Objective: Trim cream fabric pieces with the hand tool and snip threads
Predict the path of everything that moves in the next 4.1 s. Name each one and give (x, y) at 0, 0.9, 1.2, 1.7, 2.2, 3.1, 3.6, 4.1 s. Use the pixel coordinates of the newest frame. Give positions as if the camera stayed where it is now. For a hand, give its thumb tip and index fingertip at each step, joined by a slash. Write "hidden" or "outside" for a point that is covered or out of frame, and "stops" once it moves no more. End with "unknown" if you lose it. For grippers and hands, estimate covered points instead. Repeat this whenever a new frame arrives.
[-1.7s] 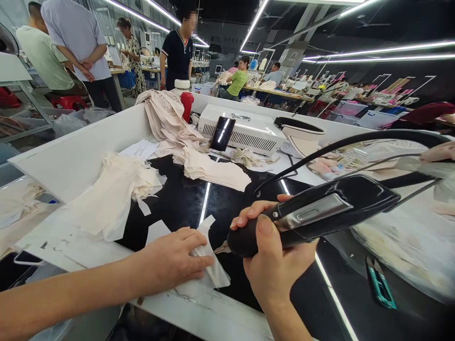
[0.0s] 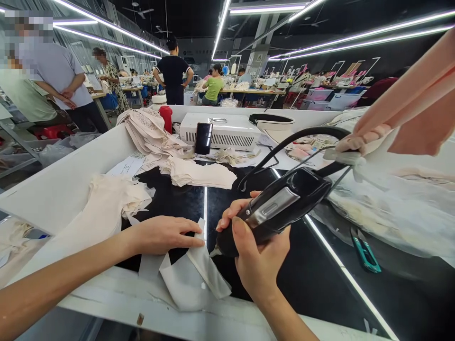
black handheld electric trimming tool: (274, 208) (275, 203) (265, 200) (258, 194) (252, 191) (313, 181) stops
cream fabric piece: (188, 273) (189, 272) (189, 272) (190, 270) (192, 272) (189, 263) (187, 261) (186, 267)
left hand: (182, 237)/(201, 245) (180, 240)/(202, 250) (180, 240)/(203, 250) (180, 239)/(204, 249) (186, 242)/(206, 250) (208, 249)/(206, 249) (207, 245)/(195, 238) (218, 250)/(212, 253)
right hand: (230, 212)/(251, 202) (232, 204)/(255, 195) (225, 204)/(247, 196) (223, 197)/(244, 189) (222, 191)/(238, 185) (293, 240)/(285, 218) unknown

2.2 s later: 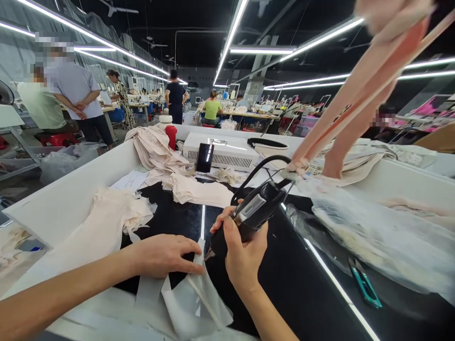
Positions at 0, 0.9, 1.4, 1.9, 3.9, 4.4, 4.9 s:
black handheld electric trimming tool: (252, 214) (307, 208) stops
cream fabric piece: (188, 296) (186, 286) (184, 284) (184, 290) (206, 298) (199, 309) (198, 310)
teal thread snips: (364, 283) (364, 283) (364, 283) (364, 283) hidden hidden (231, 311)
left hand: (184, 262)/(204, 272) (206, 271)/(204, 272) (205, 267)/(193, 259) (218, 273)/(211, 276) (235, 303)/(228, 290) (228, 309)/(224, 308) (226, 313)/(221, 313)
right hand: (224, 212)/(239, 207) (292, 266)/(283, 243) unknown

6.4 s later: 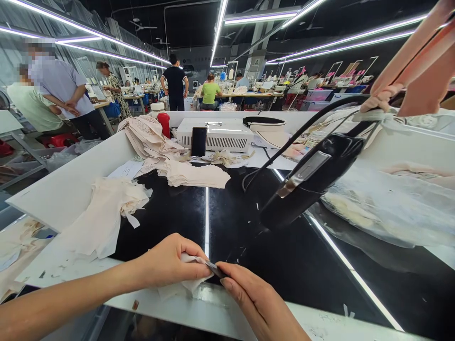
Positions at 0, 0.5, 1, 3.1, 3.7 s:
cream fabric piece: (189, 277) (190, 279) (192, 279) (192, 241) (194, 188)
teal thread snips: (217, 271) (216, 271) (215, 271) (312, 235) (312, 235)
left hand: (212, 273)/(210, 276) (213, 274)/(211, 277) (214, 277)/(210, 282) (197, 221)/(196, 220) (180, 164)/(177, 170)
right hand: (220, 274)/(207, 268) (219, 271)/(206, 273) (217, 273)/(209, 285) (188, 254)/(187, 246) (198, 187)/(205, 194)

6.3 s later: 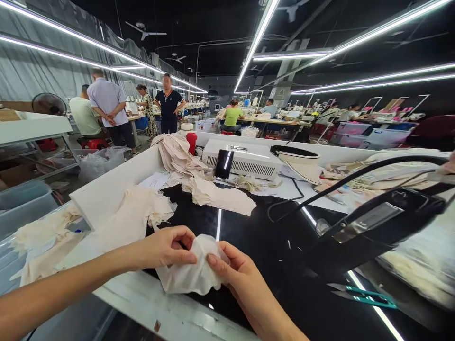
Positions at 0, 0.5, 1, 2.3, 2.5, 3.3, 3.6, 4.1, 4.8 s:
black handheld electric trimming tool: (373, 229) (373, 229) (373, 229) (373, 229) (373, 229) (373, 229) (366, 228) (307, 209) (299, 206)
cream fabric piece: (192, 268) (191, 253) (209, 275) (202, 268) (196, 292) (242, 292) (249, 304) (249, 306) (245, 304)
left hand: (202, 261)/(197, 249) (204, 224)/(185, 238) (213, 241)/(191, 251) (205, 232)/(192, 252) (211, 249)/(202, 263) (239, 299)/(241, 291) (246, 299)/(252, 305) (252, 301)/(249, 290) (247, 296)/(252, 291)
right hand: (207, 253)/(202, 255) (228, 265)/(221, 243) (196, 293)/(194, 294) (200, 295)/(208, 305) (196, 311)/(198, 319) (299, 307)/(304, 303) (337, 248)/(347, 224) (284, 218)/(300, 204) (282, 220)/(294, 204)

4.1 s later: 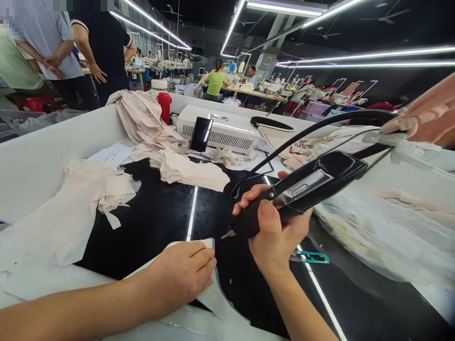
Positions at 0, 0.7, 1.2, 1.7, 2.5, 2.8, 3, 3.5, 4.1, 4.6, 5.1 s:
black handheld electric trimming tool: (299, 192) (291, 190) (283, 191) (282, 188) (275, 189) (276, 189) (272, 190) (268, 191) (269, 191) (265, 191) (284, 192)
left hand: (215, 272)/(213, 261) (211, 268)/(216, 262) (214, 271)/(213, 261) (212, 275)/(213, 262) (211, 271)/(212, 261) (214, 273)/(212, 261) (214, 275)/(212, 261) (213, 272)/(211, 261) (210, 270)/(211, 260) (213, 270)/(211, 261) (202, 260)/(206, 255)
right hand: (258, 197)/(278, 179) (257, 201)/(271, 180) (253, 202)/(266, 181) (252, 199)/(267, 179) (246, 201)/(263, 180) (246, 200)/(262, 180) (242, 201)/(260, 181) (239, 203)/(257, 181) (240, 201)/(256, 182) (239, 203)/(255, 182) (248, 199)/(265, 182)

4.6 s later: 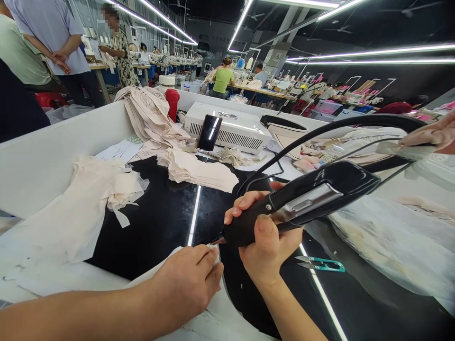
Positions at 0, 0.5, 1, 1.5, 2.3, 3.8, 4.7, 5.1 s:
black handheld electric trimming tool: (301, 201) (321, 201) (376, 237) (363, 238) (359, 241) (376, 247) (339, 229) (343, 234)
cream fabric piece: (213, 290) (211, 287) (177, 246) (177, 243) (177, 244) (182, 242) stops
left hand: (222, 273)/(220, 263) (210, 262)/(214, 257) (220, 276)/(226, 266) (217, 283)/(219, 270) (217, 282)/(221, 271) (208, 283)/(213, 272) stops
right hand: (258, 208)/(274, 186) (269, 205)/(286, 187) (310, 239)/(327, 213) (301, 234)/(327, 214) (302, 241)/(319, 215) (304, 241)/(323, 217) (276, 225)/(301, 208) (283, 228)/(309, 211)

